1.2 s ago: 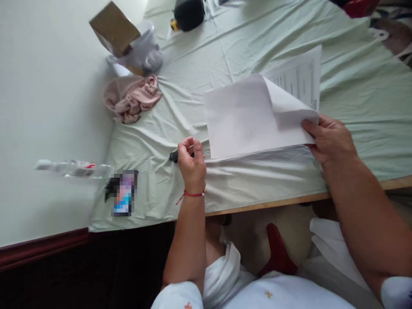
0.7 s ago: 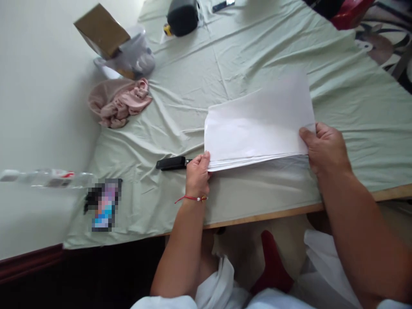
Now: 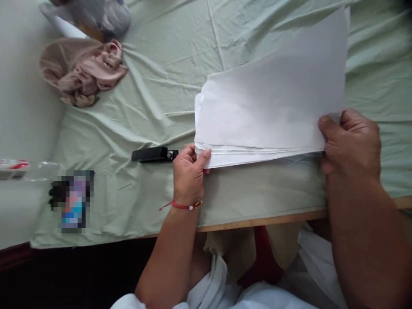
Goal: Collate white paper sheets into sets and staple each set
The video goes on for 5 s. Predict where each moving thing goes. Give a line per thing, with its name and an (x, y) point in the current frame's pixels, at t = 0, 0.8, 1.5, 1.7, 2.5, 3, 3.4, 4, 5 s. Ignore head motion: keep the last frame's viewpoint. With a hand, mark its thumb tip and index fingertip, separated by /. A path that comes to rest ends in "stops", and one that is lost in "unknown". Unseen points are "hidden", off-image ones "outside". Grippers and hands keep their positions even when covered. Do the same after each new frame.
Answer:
stack of white paper sheets: (270, 107) (261, 113) (267, 112) (266, 112) (257, 146) (266, 113) (266, 121) (265, 124) (249, 111)
left hand: (214, 145)/(203, 152) (202, 137)/(195, 145) (207, 144)/(200, 147) (210, 154)/(199, 143) (177, 146)/(176, 131) (203, 155)/(186, 137) (202, 162)/(190, 163) (204, 156)/(194, 147) (209, 150)/(197, 144)
right hand: (313, 120)/(317, 119) (310, 115)/(313, 115) (319, 115)/(320, 111) (316, 122)/(316, 116) (310, 133)/(319, 120) (299, 141)/(314, 123) (297, 141)/(307, 127) (297, 141)/(307, 128) (309, 127)/(304, 126)

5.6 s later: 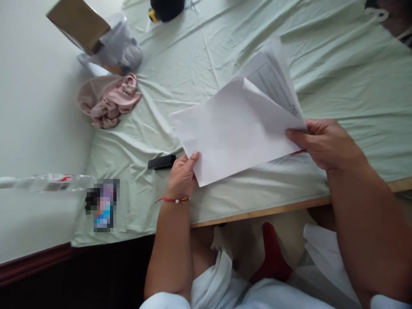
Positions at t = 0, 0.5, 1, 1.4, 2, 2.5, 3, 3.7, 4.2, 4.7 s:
stack of white paper sheets: (239, 127) (246, 124) (238, 115) (236, 119) (239, 119) (233, 123) (249, 99) (246, 110) (265, 98) (267, 98)
black stapler: (162, 162) (162, 162) (169, 162) (172, 162) (176, 162) (178, 164) (167, 161) stops
left hand: (201, 149)/(202, 154) (155, 151)/(161, 150) unknown
right hand: (285, 132)/(284, 133) (283, 132)/(282, 132) (270, 131)/(272, 127) (267, 135)/(267, 131) (267, 133)/(268, 131) (266, 133)/(266, 133) (282, 124)/(285, 119) (293, 119)/(293, 118) (304, 114)/(309, 113) (306, 113)/(311, 114)

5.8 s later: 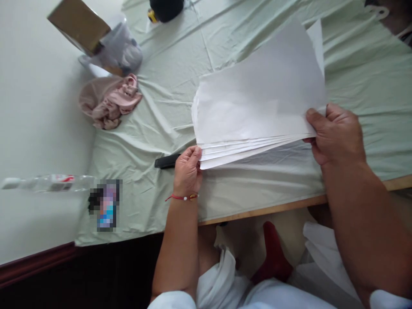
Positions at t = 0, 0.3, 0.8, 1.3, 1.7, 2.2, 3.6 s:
left hand: (205, 147)/(202, 149) (204, 147)/(203, 148) (197, 144)/(200, 143) (207, 154)/(204, 147) (203, 159)/(203, 149) (206, 155)/(203, 147) (198, 143)/(201, 148)
right hand: (301, 108)/(312, 117) (303, 112)/(310, 116) (302, 114)/(309, 118) (300, 111)/(310, 119) (300, 110)/(308, 118) (301, 110)/(305, 114) (298, 112)/(303, 113)

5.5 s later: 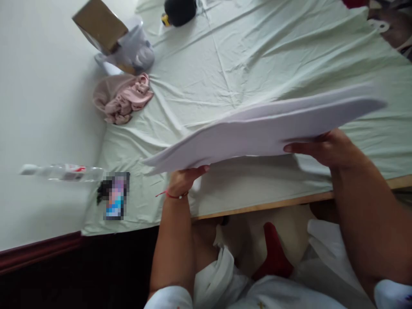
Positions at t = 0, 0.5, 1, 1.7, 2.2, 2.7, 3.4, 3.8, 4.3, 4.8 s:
stack of white paper sheets: (254, 131) (254, 131) (251, 133) (247, 121) (245, 122) (247, 129) (239, 124) (243, 117) (244, 113) (240, 116)
right hand: (281, 149)/(286, 135) (280, 148)/(287, 135) (278, 146)/(285, 137) (282, 132)/(284, 136) (283, 132)/(283, 133) (286, 140)/(293, 132) (286, 130)/(286, 131) (284, 129)/(285, 129) (277, 126)/(279, 126) (273, 131)/(272, 129)

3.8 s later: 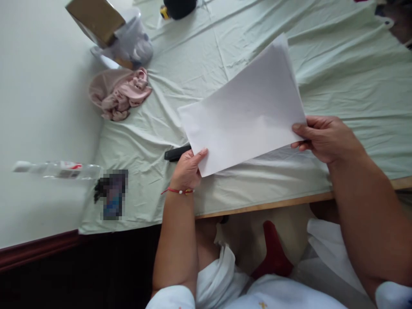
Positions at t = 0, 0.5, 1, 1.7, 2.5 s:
left hand: (212, 149)/(210, 148) (207, 158)/(205, 162) (197, 163)/(200, 166) (182, 153)/(184, 145) (192, 157)/(192, 149)
right hand: (288, 127)/(289, 127) (281, 124)/(282, 124) (276, 128)/(275, 127) stops

